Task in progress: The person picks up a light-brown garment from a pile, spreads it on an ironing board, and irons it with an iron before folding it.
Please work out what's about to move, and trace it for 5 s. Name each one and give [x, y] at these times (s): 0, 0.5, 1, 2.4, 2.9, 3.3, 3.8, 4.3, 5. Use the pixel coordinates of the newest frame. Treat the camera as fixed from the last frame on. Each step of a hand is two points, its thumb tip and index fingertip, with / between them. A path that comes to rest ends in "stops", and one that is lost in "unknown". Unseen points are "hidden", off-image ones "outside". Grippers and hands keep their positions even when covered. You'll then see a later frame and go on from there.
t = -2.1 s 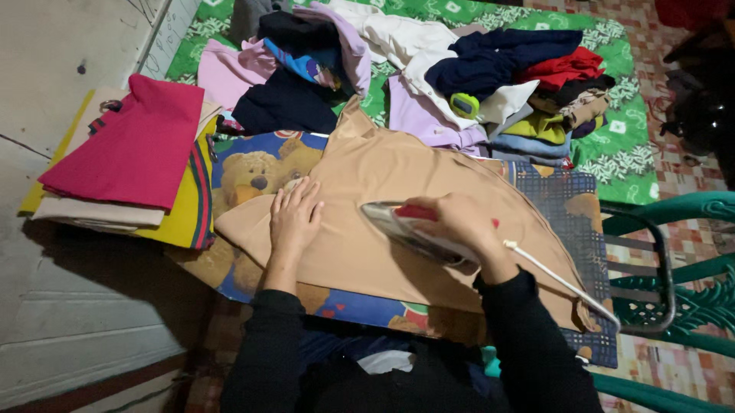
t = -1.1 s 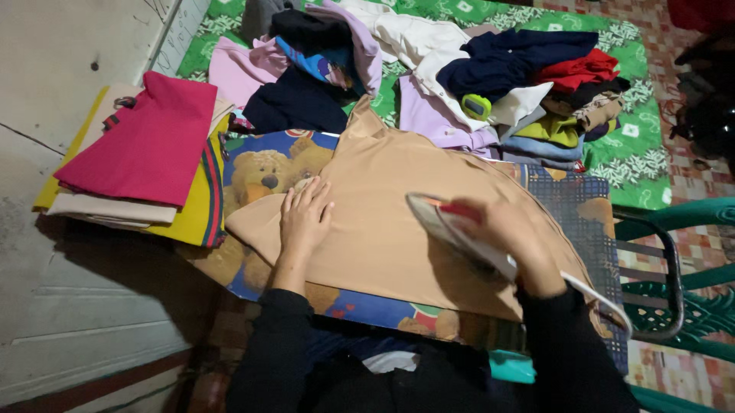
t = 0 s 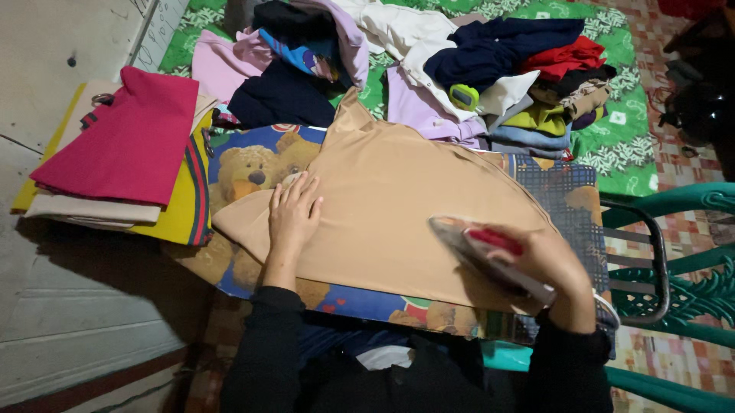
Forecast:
red and white iron: [491, 257] [427, 271] [555, 270] [426, 220] [337, 265] [389, 199] [355, 246] [368, 192] [497, 260]
left hand: [320, 200]/[316, 178] [320, 201]/[316, 179] [318, 202]/[313, 181] [284, 199]/[284, 181] [282, 200]/[282, 184] [286, 203]/[284, 185] [289, 203]/[285, 185] [293, 207]/[284, 185] [310, 205]/[302, 178]
right hand: [493, 256]/[490, 228] [420, 273]/[411, 247] [559, 256]/[571, 233] [422, 209]/[425, 189] [327, 274]/[318, 254] [381, 185]/[383, 166] [347, 253]/[342, 234] [357, 180]/[358, 162] [495, 249]/[499, 225]

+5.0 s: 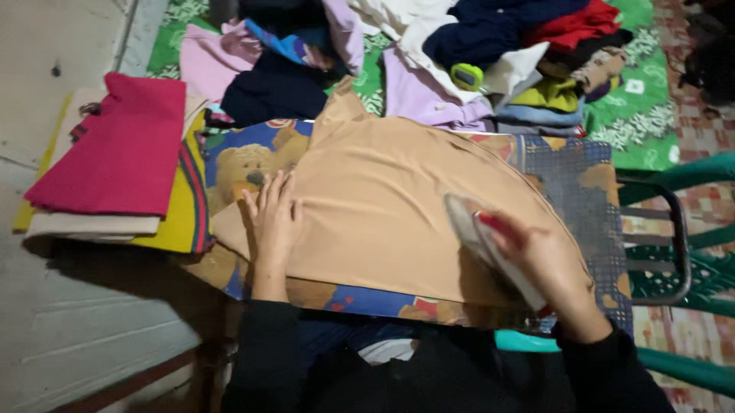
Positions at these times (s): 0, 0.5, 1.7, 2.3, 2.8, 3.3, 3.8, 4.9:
red and white iron: [494, 249] [641, 227] [649, 230] stops
light-brown garment: [400, 206] [400, 206] [407, 215] [407, 215] [414, 221] [421, 216] [421, 232] [423, 203]
left hand: [301, 202]/[290, 174] [326, 202]/[309, 173] [328, 212]/[308, 184] [329, 199]/[306, 167] [331, 115]/[315, 107] [330, 86]/[322, 84] [293, 240]/[302, 236] [308, 148]/[296, 139]
right hand: [492, 237]/[495, 212] [644, 212]/[674, 198] [542, 230]/[559, 221] [543, 228]/[557, 209] [528, 236]/[537, 214] [531, 235]/[539, 214] [530, 231]/[537, 213] [557, 177]/[561, 182]

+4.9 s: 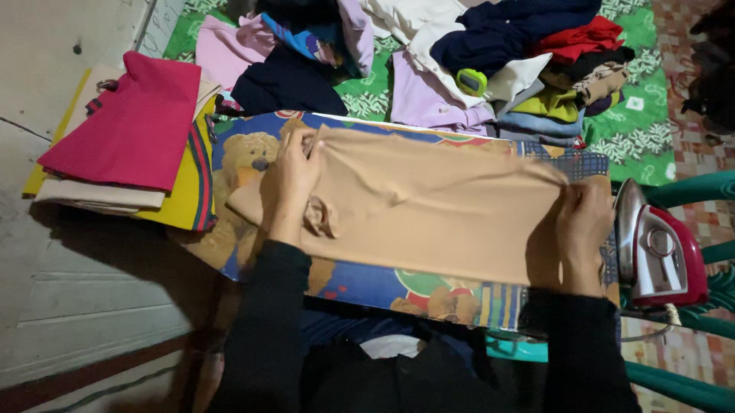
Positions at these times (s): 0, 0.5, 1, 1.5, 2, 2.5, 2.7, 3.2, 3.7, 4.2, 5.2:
red and white iron: [659, 248] [659, 248] [659, 248] [659, 248] [659, 248] [659, 248] [659, 248] [650, 249] [660, 221] [358, 190] [467, 173]
left hand: [321, 143]/[310, 133] [320, 219]/[313, 210] [289, 217]/[286, 198] [316, 186]/[310, 166] [359, 170]/[351, 138] [321, 210]/[311, 177] [321, 214]/[309, 180] [319, 205]/[304, 175] [310, 201]/[303, 176] [314, 203]/[299, 172] [305, 201]/[306, 175]
right hand: [568, 189]/[573, 194] [539, 197]/[545, 192] [541, 199]/[546, 191] [541, 196]/[547, 190] [543, 196]/[549, 190] [534, 239]/[556, 211] [543, 242]/[562, 216] [664, 242]/[692, 243] [653, 208]/[685, 181] [363, 173]/[360, 145] [468, 160]/[477, 130]

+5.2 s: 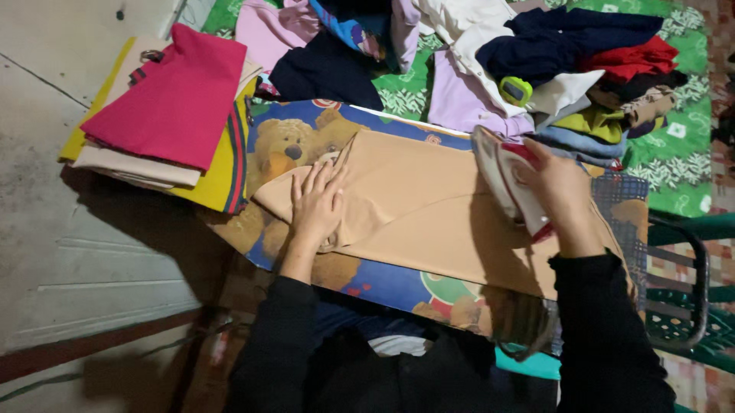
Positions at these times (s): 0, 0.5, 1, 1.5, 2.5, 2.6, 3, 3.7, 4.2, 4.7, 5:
red and white iron: [512, 184] [404, 190] [421, 182] [389, 215] [386, 224] [403, 201] [389, 224] [493, 194] [463, 195] [547, 201] [561, 236]
left hand: [340, 193]/[345, 167] [333, 189]/[330, 159] [326, 184]/[328, 164] [349, 163]/[358, 158] [341, 164]/[355, 156] [335, 161]/[351, 152] [330, 156]/[351, 160] [365, 197]/[369, 185] [369, 188]/[371, 161] [378, 180]/[370, 152] [380, 180]/[370, 151]
right hand: [512, 170]/[524, 141] [407, 181]/[402, 152] [417, 174]/[419, 146] [389, 211]/[375, 185] [401, 220]/[387, 196] [411, 203]/[398, 176] [400, 224]/[383, 202] [495, 186]/[503, 160] [463, 190]/[465, 160] [550, 190]/[563, 168] [559, 225]/[574, 200]

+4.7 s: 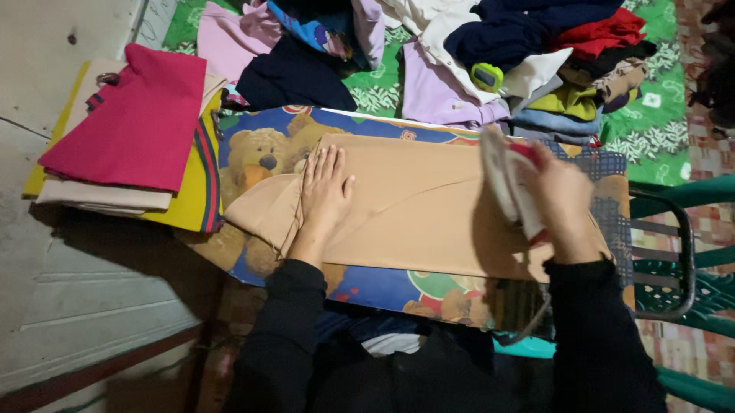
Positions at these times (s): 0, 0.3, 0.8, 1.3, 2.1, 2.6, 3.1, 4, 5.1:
red and white iron: [514, 184] [531, 217] [577, 218] [587, 259] [670, 246] [672, 242] [679, 254] stops
left hand: [351, 178]/[339, 150] [353, 178]/[339, 149] [353, 178]/[340, 149] [349, 178]/[335, 149] [350, 178]/[337, 148] [277, 186]/[257, 157] [275, 206]/[254, 186] [309, 193]/[320, 186] [334, 209]/[324, 187]
right hand: [521, 171]/[532, 147] [533, 205]/[546, 178] [575, 205]/[597, 181] [589, 252]/[611, 228] [679, 240]/[711, 229] [658, 235]/[688, 230] [589, 240]/[604, 243] [366, 239]/[362, 204] [471, 171]/[486, 155]

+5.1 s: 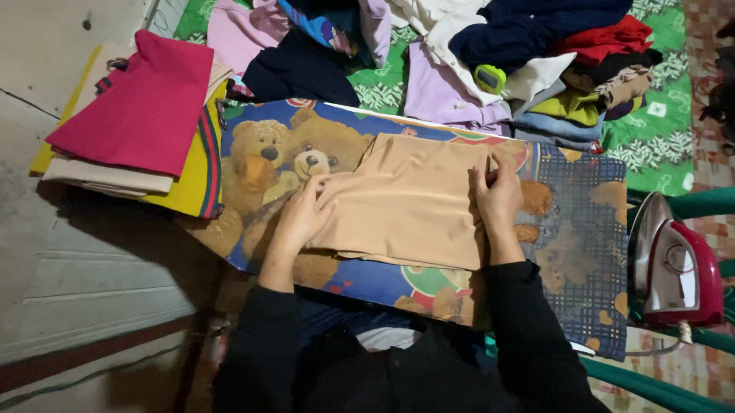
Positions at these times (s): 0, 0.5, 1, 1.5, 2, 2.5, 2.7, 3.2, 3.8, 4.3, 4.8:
red and white iron: [675, 263] [675, 263] [675, 263] [675, 263] [675, 263] [675, 263] [675, 263] [675, 263] [675, 263] [673, 262] [612, 223]
light-brown garment: [408, 203] [407, 202] [415, 201] [413, 202] [413, 205] [443, 203] stops
left hand: [337, 200]/[329, 178] [325, 198]/[322, 174] [401, 146]/[397, 138] [382, 201]/[373, 170] [354, 185]/[350, 173] [368, 225]/[350, 222] [361, 222]/[350, 220] [353, 219]/[347, 201] [411, 212]/[403, 175] [409, 210]/[403, 176] [373, 186]/[364, 160]
right hand: [475, 171]/[492, 156] [477, 172]/[488, 157] [480, 170]/[486, 159] [478, 172]/[486, 159] [475, 202]/[478, 184] [490, 263]/[495, 246] [494, 270]/[492, 259] [499, 260]/[495, 247] [511, 211]/[541, 181] [682, 250]/[716, 261] [629, 215]/[659, 197]

